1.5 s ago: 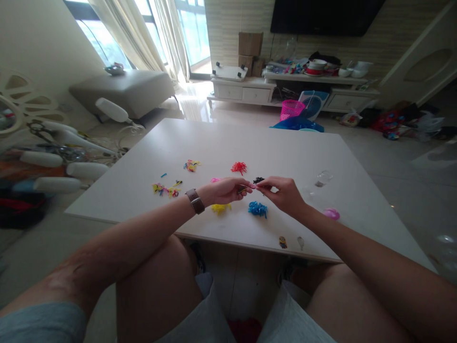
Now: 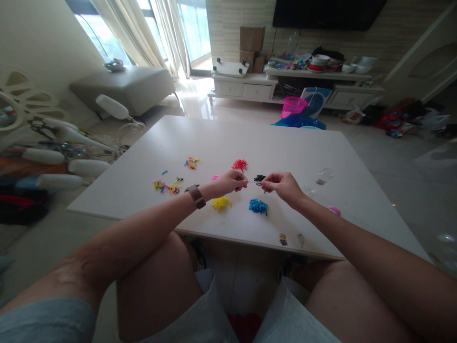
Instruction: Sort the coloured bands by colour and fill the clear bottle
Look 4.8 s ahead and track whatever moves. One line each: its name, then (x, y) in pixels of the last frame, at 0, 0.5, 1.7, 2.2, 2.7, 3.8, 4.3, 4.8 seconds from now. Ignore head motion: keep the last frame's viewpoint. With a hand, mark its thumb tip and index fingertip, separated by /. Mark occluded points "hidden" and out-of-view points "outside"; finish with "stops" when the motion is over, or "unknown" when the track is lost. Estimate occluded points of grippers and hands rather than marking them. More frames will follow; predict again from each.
pink rubber band: (253, 183) (256, 186) (257, 185) (252, 182) (254, 185) (217, 175) hidden hidden
left hand: (252, 183)/(246, 189) (258, 186)/(254, 190) (255, 186)/(253, 189) (253, 184)/(249, 188) (255, 187)/(251, 189) (218, 174)/(217, 173) (227, 167)/(228, 172) (246, 189)/(255, 184)
right hand: (258, 184)/(262, 185) (255, 187)/(258, 186) (256, 186)/(262, 187) (255, 186)/(257, 186) (251, 187)/(256, 188) (257, 183)/(258, 181) (258, 185)/(257, 184) (251, 190)/(248, 190)

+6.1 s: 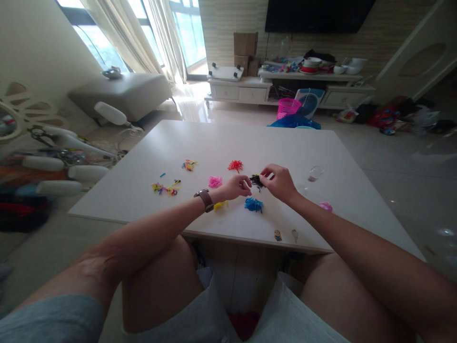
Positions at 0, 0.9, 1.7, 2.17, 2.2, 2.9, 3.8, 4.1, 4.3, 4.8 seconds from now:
yellow rubber band: (251, 190) (253, 184) (225, 199) hidden hidden hidden hidden hidden hidden hidden
left hand: (253, 195)/(250, 189) (252, 184)/(252, 180) (221, 200)/(226, 197) (207, 187)/(209, 183) (202, 183)/(203, 179) (159, 186)/(157, 180) (167, 175)/(162, 172) (165, 174)/(160, 170) (162, 174)/(157, 170) (166, 178)/(165, 174)
right hand: (261, 176)/(261, 178) (255, 184)/(254, 186) (253, 188)/(251, 187) (257, 188)/(255, 188) stops

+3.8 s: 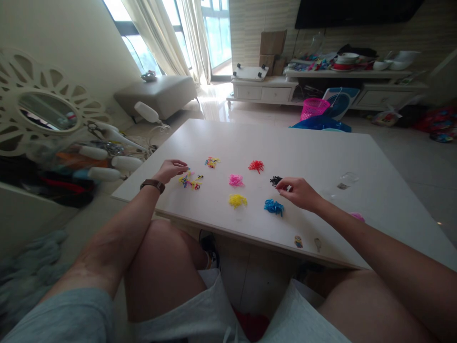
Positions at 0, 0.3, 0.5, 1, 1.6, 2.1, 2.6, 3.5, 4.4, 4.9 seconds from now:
black rubber band: (201, 176) (201, 176) (201, 176) (201, 176) (201, 176) (201, 176) (194, 174) (225, 177) (268, 193) (269, 192)
left hand: (192, 170)/(187, 167) (190, 169)/(186, 165) (188, 169)/(183, 165) (190, 173)/(189, 169) (191, 168)/(190, 167) (199, 176)/(198, 174) (193, 178)/(193, 176) (223, 179)/(225, 179) (266, 193)/(268, 193) (268, 192)/(266, 194)

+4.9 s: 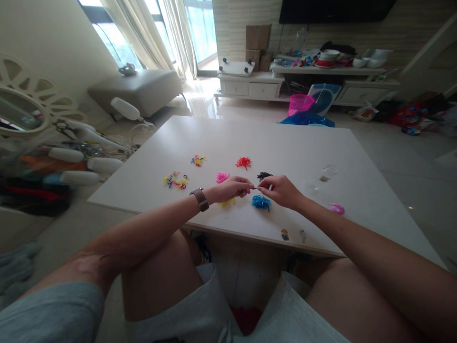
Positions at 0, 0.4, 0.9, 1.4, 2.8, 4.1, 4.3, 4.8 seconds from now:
yellow rubber band: hidden hidden hidden hidden (249, 191) (240, 188) (229, 193) hidden
left hand: (255, 188)/(253, 190) (254, 190)/(253, 192) (256, 191)/(250, 195) (256, 189)/(248, 193) (248, 188)/(253, 182) (241, 190)/(239, 190) (229, 194)/(228, 194) (231, 198)/(240, 190)

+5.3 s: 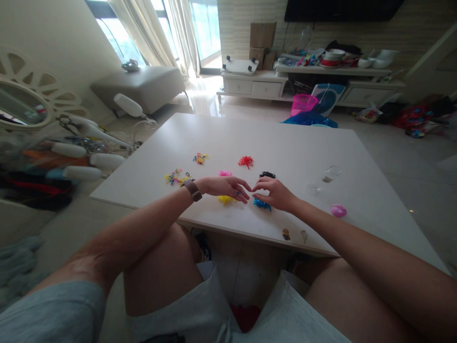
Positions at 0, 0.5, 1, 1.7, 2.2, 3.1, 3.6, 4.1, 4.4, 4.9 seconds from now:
left hand: (242, 200)/(251, 194) (253, 207)/(263, 193) (253, 202)/(260, 189) (188, 154)/(186, 150) (187, 173)/(186, 170) (186, 170)/(182, 170) (183, 174)/(181, 173) (181, 168)/(180, 167) stops
right hand: (253, 195)/(252, 194) (250, 201)/(249, 204) (255, 196)/(254, 198) (276, 201)/(271, 200) (273, 199)/(267, 197) (269, 200)/(268, 199) stops

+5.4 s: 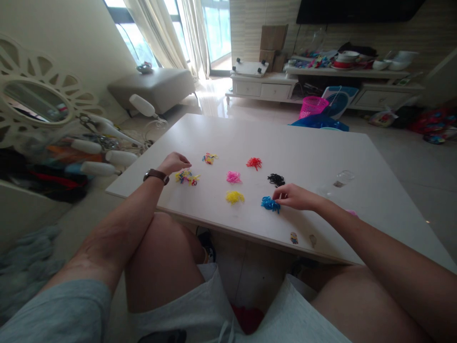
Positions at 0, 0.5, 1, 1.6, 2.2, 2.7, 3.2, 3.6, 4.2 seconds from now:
tangled yellow and red rubber bands: (198, 176) (198, 175) (198, 171) (215, 171) (251, 191) (260, 194) (261, 193) (260, 192) (260, 188)
left hand: (193, 167)/(190, 167) (198, 176)/(197, 174) (198, 173)/(197, 172) (216, 173)/(215, 171) (253, 189)/(252, 190) (261, 193)/(260, 194) (260, 193)/(258, 195) (260, 193)/(257, 196) (255, 191)/(251, 192)
right hand: (275, 203)/(274, 204) (275, 202)/(274, 203) (275, 198)/(274, 200) (275, 198)/(273, 200) (264, 195)/(265, 195) (262, 196)/(260, 199) (264, 193)/(263, 195) (264, 193)/(265, 196) (270, 188)/(269, 190)

